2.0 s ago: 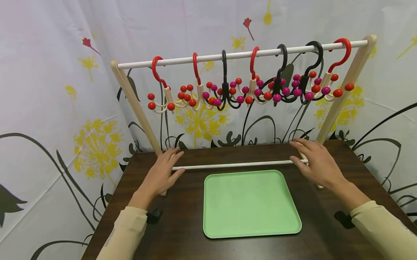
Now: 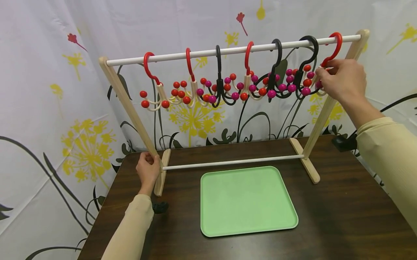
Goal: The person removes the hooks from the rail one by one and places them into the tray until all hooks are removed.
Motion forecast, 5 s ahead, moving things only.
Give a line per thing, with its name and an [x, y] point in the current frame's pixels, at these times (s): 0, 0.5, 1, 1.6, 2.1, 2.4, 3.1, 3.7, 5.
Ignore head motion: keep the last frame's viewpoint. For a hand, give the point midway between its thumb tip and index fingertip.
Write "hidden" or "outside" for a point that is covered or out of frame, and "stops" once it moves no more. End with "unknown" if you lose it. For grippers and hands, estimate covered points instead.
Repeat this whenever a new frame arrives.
red and cream hook with red balls: [321, 72] [328, 67] [340, 56] [350, 70] [342, 113] [310, 147] [275, 174] [272, 175] [273, 176]
right hand: [312, 67] [320, 61] [331, 52] [341, 65] [330, 112] [300, 144] [266, 170] [262, 173] [286, 143]

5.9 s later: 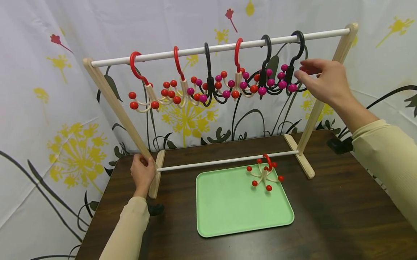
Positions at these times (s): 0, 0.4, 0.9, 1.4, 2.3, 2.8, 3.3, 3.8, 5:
black hook with magenta balls: [289, 73] [290, 72] [290, 72] [293, 71] [315, 59] [335, 86] [308, 153] [286, 185] [274, 191]
right hand: [289, 68] [281, 72] [281, 73] [281, 73] [305, 61] [323, 89] [296, 153] [275, 184] [263, 189]

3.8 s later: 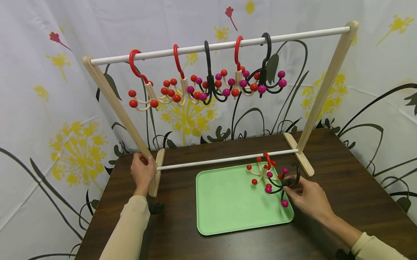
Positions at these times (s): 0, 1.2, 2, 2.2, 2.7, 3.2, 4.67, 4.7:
black hook with magenta balls: [285, 184] [273, 190] stops
black hook with magenta balls: [263, 74] [263, 74] [263, 74] [263, 74] [263, 74] [263, 74] [270, 71] [270, 71]
right hand: [275, 183] [263, 188] [273, 182] [280, 171] [290, 108] [266, 72] [261, 76] [261, 76]

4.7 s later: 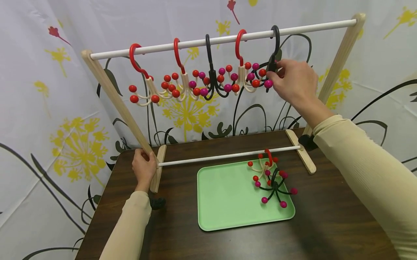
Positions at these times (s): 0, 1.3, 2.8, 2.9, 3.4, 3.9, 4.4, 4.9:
black hook with magenta balls: [272, 66] [318, 96] [263, 204] [263, 203] [263, 200] [262, 200] stops
right hand: [263, 71] [307, 102] [250, 204] [250, 204] [252, 202] [252, 200] [262, 197] [270, 153]

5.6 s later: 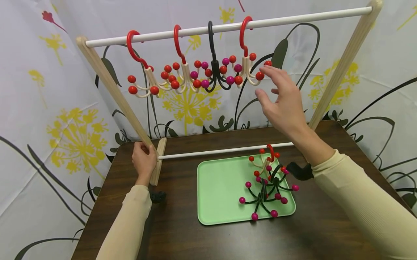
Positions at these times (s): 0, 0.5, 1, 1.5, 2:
red and cream hook with red balls: [246, 64] [246, 64] [246, 63] [251, 62] [258, 56]
right hand: [249, 81] [241, 66] [238, 64] [241, 63] [247, 56]

